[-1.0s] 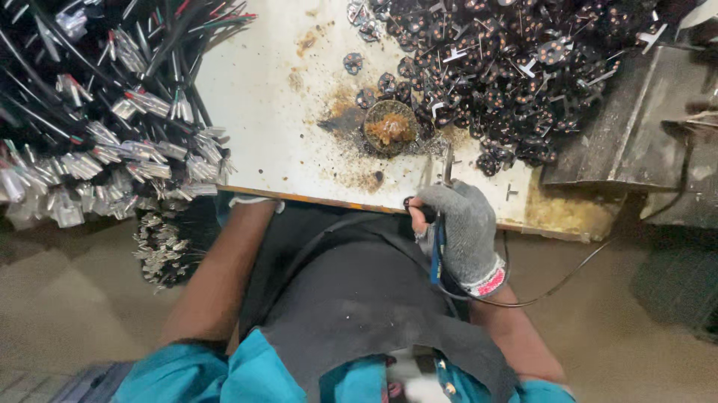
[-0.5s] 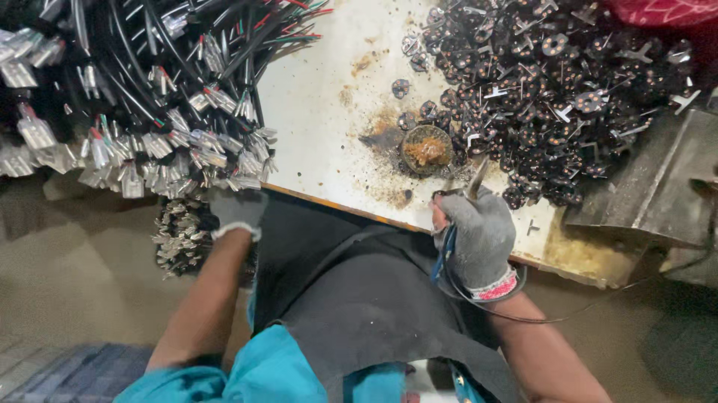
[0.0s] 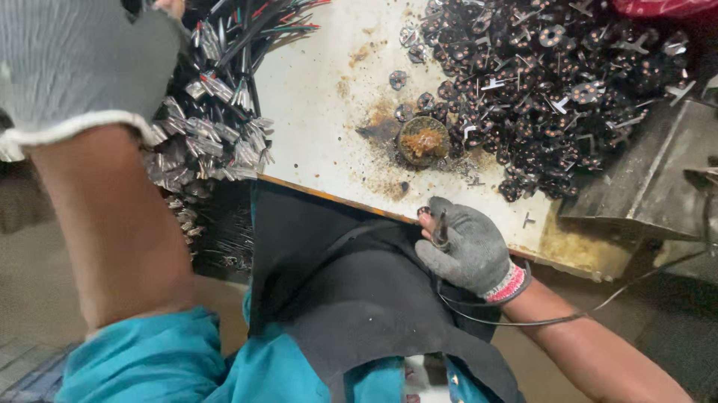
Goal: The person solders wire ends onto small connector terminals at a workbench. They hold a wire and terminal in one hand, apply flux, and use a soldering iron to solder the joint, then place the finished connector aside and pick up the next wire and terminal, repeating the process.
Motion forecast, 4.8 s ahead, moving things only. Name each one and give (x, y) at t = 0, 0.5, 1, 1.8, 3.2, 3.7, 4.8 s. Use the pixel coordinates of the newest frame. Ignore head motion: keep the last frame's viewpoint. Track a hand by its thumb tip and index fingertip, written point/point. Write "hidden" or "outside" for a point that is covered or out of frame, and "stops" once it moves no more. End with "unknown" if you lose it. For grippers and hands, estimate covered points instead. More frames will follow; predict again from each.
blue-handled soldering iron: (441, 233) (481, 225) (511, 253) (484, 255) (478, 247) (477, 232) (469, 247)
small round black connector terminal: (424, 213) (424, 198) stops
black cable with red and green wire ends: hidden (167, 11) (389, 212) (404, 237) (398, 232) (371, 205) (383, 218)
left hand: (161, 19)/(148, 14) (155, 33)/(147, 30) (329, 225)/(344, 205) (401, 252)/(408, 238) (409, 243)/(403, 232) (400, 207)/(390, 201) (393, 228)/(391, 218)
right hand: (421, 237)/(423, 221) (436, 206)/(469, 197) (453, 241)/(466, 221) (425, 244)/(431, 238) (426, 238)/(430, 234) (436, 218)/(449, 208) (438, 259)/(444, 223)

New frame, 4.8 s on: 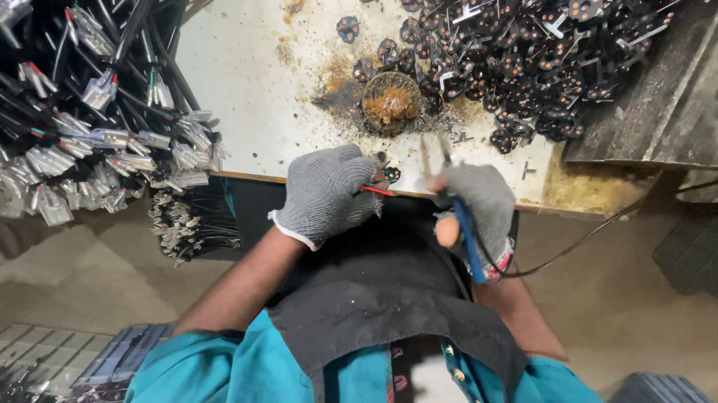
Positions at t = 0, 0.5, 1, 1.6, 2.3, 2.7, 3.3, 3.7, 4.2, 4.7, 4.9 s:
blue-handled soldering iron: (460, 209) (446, 238) (438, 237) (439, 236) (445, 235) (435, 237) (459, 233) (459, 194) (455, 192) (461, 199) (461, 199)
black cable with red and green wire ends: (366, 187) (370, 189) (374, 189) (376, 184) (375, 180) (372, 179) (374, 178) (373, 180) (375, 181) (382, 189) (387, 189)
left hand: (378, 195)/(374, 186) (377, 193)/(377, 181) (382, 198)/(379, 178) (387, 191)/(377, 174) (383, 184)/(380, 168) (384, 187)/(377, 170) (384, 180)/(377, 172) (384, 183)/(377, 171) (387, 188)/(380, 172) (388, 198)/(385, 186) (385, 198)/(384, 185)
right hand: (426, 230)/(432, 183) (422, 223)/(424, 213) (414, 220)/(416, 212) (413, 219)/(419, 213) (423, 220)/(425, 208) (408, 214)/(422, 235) (424, 219)/(433, 207) (416, 178)/(434, 173) (398, 182)/(404, 177) (404, 192)/(411, 185) (404, 190)/(409, 186)

